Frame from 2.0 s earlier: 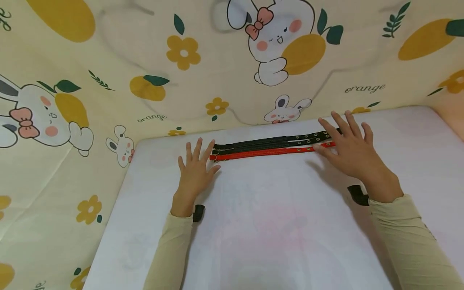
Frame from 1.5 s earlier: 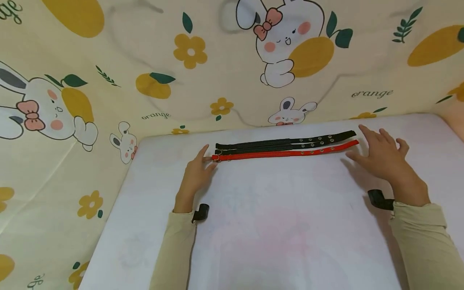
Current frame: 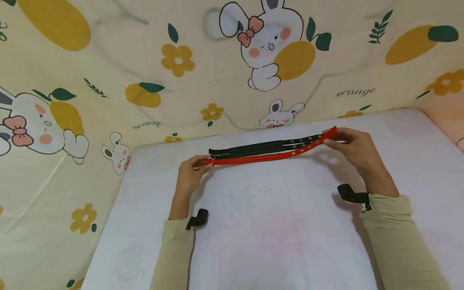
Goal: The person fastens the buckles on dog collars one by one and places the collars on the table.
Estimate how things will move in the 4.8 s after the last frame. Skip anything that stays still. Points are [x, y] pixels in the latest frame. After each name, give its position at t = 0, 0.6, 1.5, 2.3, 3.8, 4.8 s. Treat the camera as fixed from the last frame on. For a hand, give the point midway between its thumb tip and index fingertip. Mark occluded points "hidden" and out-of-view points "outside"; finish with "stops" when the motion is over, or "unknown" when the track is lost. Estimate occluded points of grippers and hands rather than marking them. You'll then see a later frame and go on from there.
red dog collar: [273, 157] [269, 163] [264, 175] [268, 183] [264, 181] [261, 186]
left hand: [216, 162] [216, 157] [227, 148] [251, 155] [252, 155] [253, 150]
right hand: [327, 138] [315, 143] [289, 147] [272, 161] [274, 162] [264, 160]

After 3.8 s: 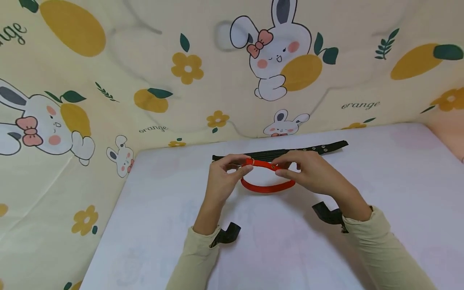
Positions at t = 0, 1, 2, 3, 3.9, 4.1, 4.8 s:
right hand: [279, 171] [268, 168] [272, 163] [269, 161] [272, 166] [270, 163] [266, 165]

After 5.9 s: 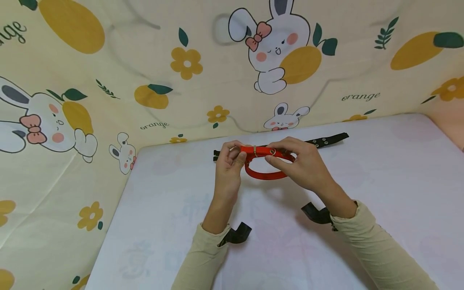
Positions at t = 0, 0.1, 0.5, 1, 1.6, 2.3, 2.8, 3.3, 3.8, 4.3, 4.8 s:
left hand: [250, 149] [249, 149] [250, 149] [262, 156] [256, 155] [253, 152] [253, 152] [255, 148] [260, 152] stops
right hand: [271, 155] [271, 154] [275, 153] [271, 158] [272, 157] [274, 154] [273, 158] [279, 147] [275, 150] stops

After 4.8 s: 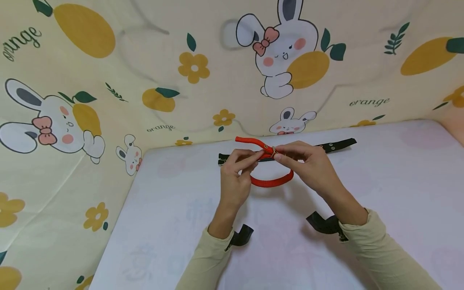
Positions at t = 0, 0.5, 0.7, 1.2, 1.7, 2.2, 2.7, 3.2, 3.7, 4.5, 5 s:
red dog collar: [271, 183] [272, 182] [269, 181] [264, 176] [260, 174] [260, 177] [267, 181] [266, 176] [264, 181] [263, 188] [264, 192]
left hand: [264, 156] [262, 156] [258, 153] [248, 151] [252, 150] [254, 154] [268, 164] [268, 162] [269, 162] [254, 153] [249, 153]
right hand: [278, 153] [278, 152] [278, 154] [282, 155] [282, 154] [282, 159] [273, 159] [278, 161] [278, 165] [277, 158] [279, 154]

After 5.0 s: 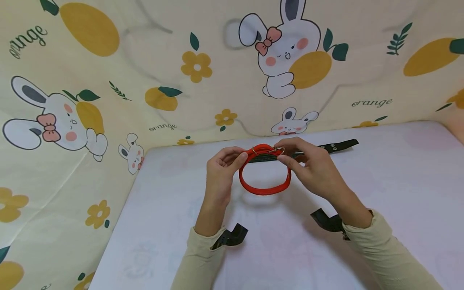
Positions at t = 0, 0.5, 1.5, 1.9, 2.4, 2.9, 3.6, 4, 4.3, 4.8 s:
red dog collar: [265, 192] [268, 191] [270, 189] [267, 191] [256, 199] [236, 205] [232, 201] stops
left hand: [250, 152] [250, 150] [252, 156] [249, 156] [241, 175] [226, 183] [222, 184] [223, 184] [220, 178] [220, 164]
right hand: [281, 153] [285, 152] [286, 154] [288, 163] [276, 172] [252, 181] [246, 183] [255, 177] [287, 156] [352, 140]

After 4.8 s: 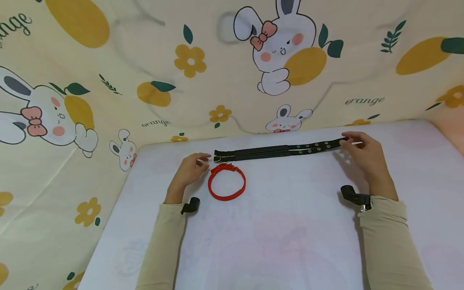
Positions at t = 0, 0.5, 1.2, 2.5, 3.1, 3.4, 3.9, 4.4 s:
black dog collar: [281, 154] [279, 153] [275, 154] [271, 159] [267, 171] [269, 171] [269, 174] [266, 176]
left hand: [214, 161] [218, 161] [215, 162] [220, 152] [236, 146] [247, 147] [254, 151] [256, 154]
right hand: [345, 137] [348, 140] [338, 147] [333, 135] [286, 140] [278, 149] [270, 155] [267, 156]

